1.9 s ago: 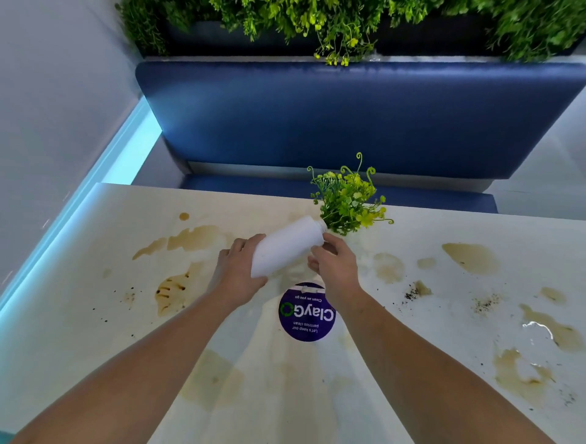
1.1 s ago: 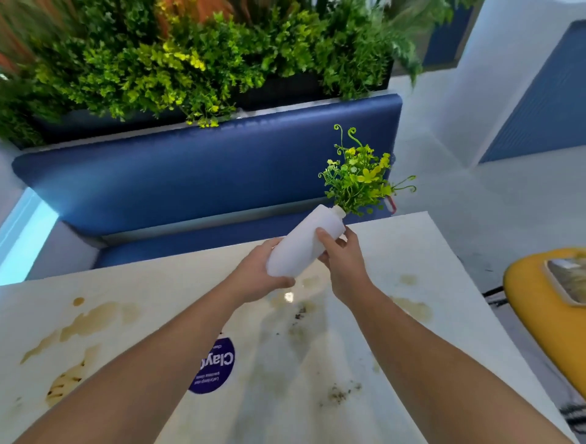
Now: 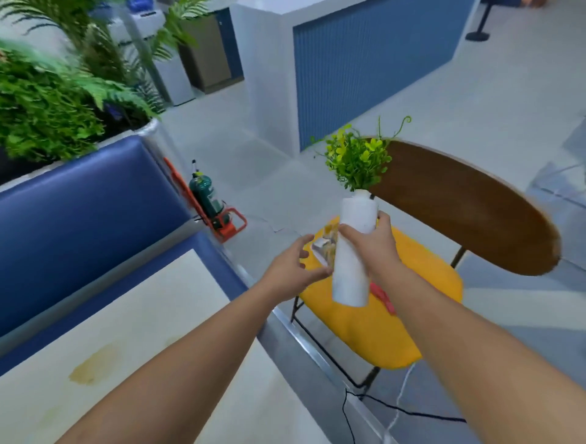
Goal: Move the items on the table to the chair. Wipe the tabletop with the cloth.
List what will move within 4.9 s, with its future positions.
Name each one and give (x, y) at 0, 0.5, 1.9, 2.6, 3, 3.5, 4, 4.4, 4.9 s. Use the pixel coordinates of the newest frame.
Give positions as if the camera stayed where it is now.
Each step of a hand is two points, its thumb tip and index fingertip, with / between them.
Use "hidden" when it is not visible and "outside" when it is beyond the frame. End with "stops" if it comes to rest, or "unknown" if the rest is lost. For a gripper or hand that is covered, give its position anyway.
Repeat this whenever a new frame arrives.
white vase with artificial plant: (355, 244) (426, 261) (412, 267) stops
left hand: (333, 267)/(312, 233) (348, 261)/(335, 242) (341, 273)/(324, 255) (320, 262)/(302, 241) (253, 277)/(233, 257) (104, 399)/(75, 373) outside outside (266, 378)/(245, 344)
right hand: (340, 225)/(368, 212) (406, 250)/(427, 235) (390, 265)/(409, 244) (392, 229)/(404, 221) (318, 236)/(323, 228) (176, 310)/(185, 289) outside/(51, 412) outside/(98, 420) (323, 334)/(333, 313)

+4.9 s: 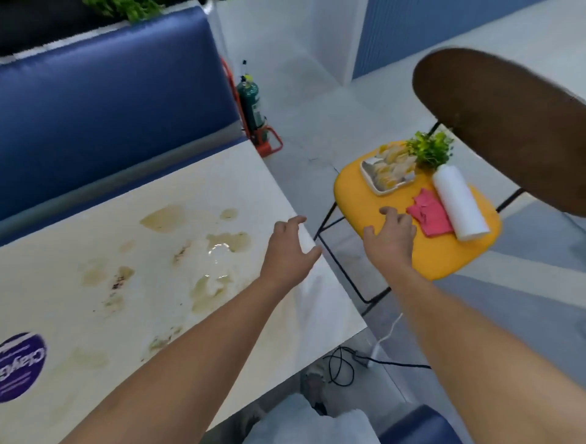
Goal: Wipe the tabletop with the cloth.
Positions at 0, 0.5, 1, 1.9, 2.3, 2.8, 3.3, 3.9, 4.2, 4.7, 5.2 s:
pink cleaning cloth: (430, 213) (430, 213) (425, 205) (301, 175) (231, 198) (222, 236) (233, 245) (257, 216) (256, 221) (242, 233) (238, 240)
left hand: (319, 245)/(303, 218) (375, 230)/(360, 207) (368, 223)/(352, 200) (281, 159)/(264, 159) (214, 184)/(172, 181) (197, 234)/(191, 220) (210, 232)/(201, 227) (187, 265)/(180, 255) (178, 268)/(165, 259) (174, 276)/(164, 286) (170, 274)/(163, 283)
right hand: (372, 228)/(384, 213) (411, 232)/(415, 218) (432, 219)/(430, 217) (311, 158)/(313, 150) (221, 178)/(224, 176) (217, 226)/(208, 215) (226, 258)/(222, 242) (249, 222)/(261, 207) (250, 227)/(262, 223) (241, 234)/(248, 239) (241, 243)/(246, 244)

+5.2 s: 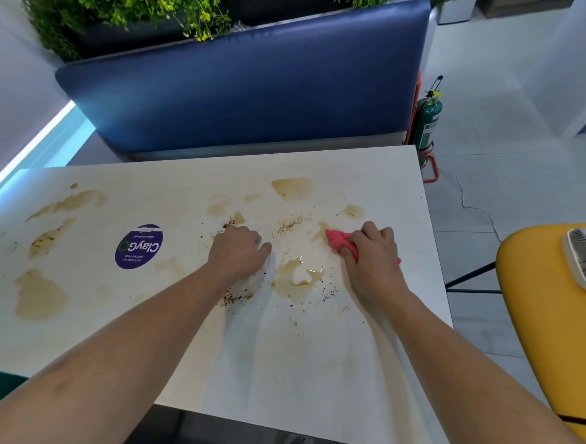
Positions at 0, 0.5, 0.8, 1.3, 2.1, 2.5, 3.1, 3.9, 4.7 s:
pink cleaning cloth: (345, 243) (336, 242) (344, 223) (356, 213) (320, 209) (313, 209) (297, 219) (321, 183) (278, 180)
left hand: (266, 239)/(256, 245) (263, 236)/(255, 243) (263, 236)/(256, 244) (273, 222)/(267, 210) (270, 202)/(262, 217) (270, 205)/(269, 215) (271, 203)/(266, 216) (262, 192)/(255, 179) (255, 185)/(256, 178)
right hand: (347, 245)/(352, 250) (340, 244)/(340, 251) (349, 224)/(350, 229) (363, 213)/(364, 215) (327, 205)/(323, 210) (322, 205)/(318, 214) (305, 217)/(301, 222) (337, 185)/(326, 176) (289, 176)/(283, 181)

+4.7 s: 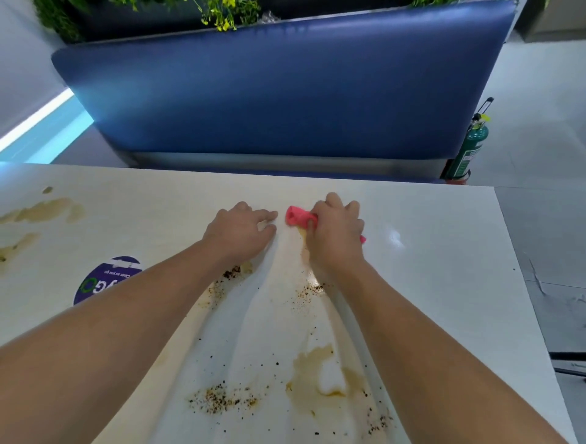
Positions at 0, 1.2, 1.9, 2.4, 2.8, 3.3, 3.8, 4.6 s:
pink cleaning cloth: (305, 219) (312, 220) (298, 228) (287, 258) (309, 257) (292, 279) (268, 294) (303, 269)
left hand: (272, 221)/(274, 209) (258, 214)/(273, 207) (260, 216)/(274, 208) (260, 217)/(273, 208) (275, 278)/(265, 222) (267, 301)/(223, 235) (253, 331)/(226, 233) (253, 330)/(230, 232)
right hand: (321, 215)/(311, 221) (318, 222)/(306, 215) (304, 224)/(291, 221) (294, 254)/(288, 251) (324, 256)/(312, 247) (312, 279)/(301, 273) (294, 300)/(279, 293) (325, 278)/(307, 261)

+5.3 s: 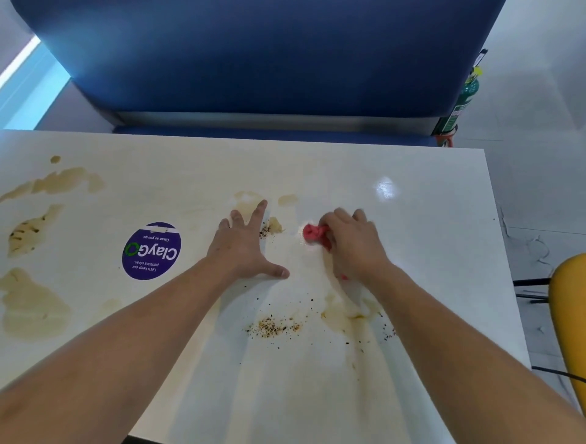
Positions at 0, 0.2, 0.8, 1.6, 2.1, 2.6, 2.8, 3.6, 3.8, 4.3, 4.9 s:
pink cleaning cloth: (317, 235) (304, 255) (341, 252) (336, 226) (334, 198) (276, 182) (252, 188) (242, 197) (231, 210) (235, 209) (254, 224)
left hand: (291, 276)/(261, 198) (289, 278)/(260, 200) (307, 238)/(292, 203) (297, 232)/(279, 196) (256, 244)/(211, 203) (225, 238)/(201, 208) (222, 238)/(200, 208) (221, 239)/(201, 208) (220, 239)/(200, 210) (220, 238)/(201, 208) (227, 240)/(210, 205)
right hand: (336, 245)/(322, 230) (324, 261)/(310, 250) (354, 235)/(341, 214) (333, 246)/(332, 216) (330, 211)/(338, 185) (271, 191)/(279, 168) (251, 196)/(252, 176) (261, 201)/(245, 191) (248, 212)/(234, 204) (249, 207)/(237, 204) (268, 226)/(259, 219)

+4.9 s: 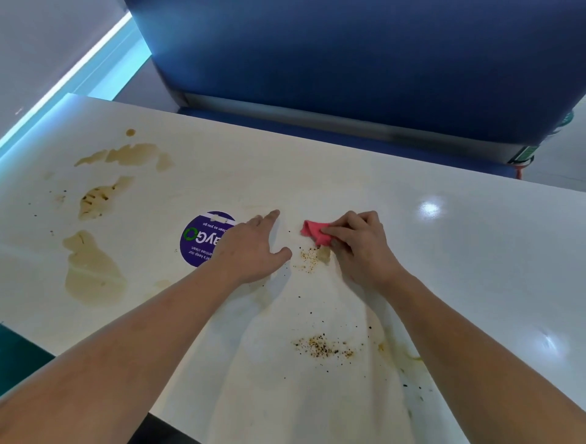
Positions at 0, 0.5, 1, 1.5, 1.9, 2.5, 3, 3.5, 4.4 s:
pink cleaning cloth: (318, 233) (322, 226) (322, 238) (304, 223) (302, 229) (303, 234) (305, 246) (306, 256) (333, 246)
left hand: (289, 244)/(276, 205) (293, 250)/(284, 217) (292, 251)/(288, 221) (282, 245)/(281, 215) (276, 245)/(275, 217) (277, 248)/(276, 217) (276, 250)/(276, 220) (277, 250)/(272, 220) (286, 264)/(278, 238)
right hand: (332, 237)/(324, 228) (337, 224)/(319, 211) (320, 251)/(319, 233) (308, 230)/(301, 223) (314, 237)/(304, 231) (308, 242)/(302, 235) (308, 255)/(302, 248) (309, 266)/(302, 258) (343, 262)/(330, 246)

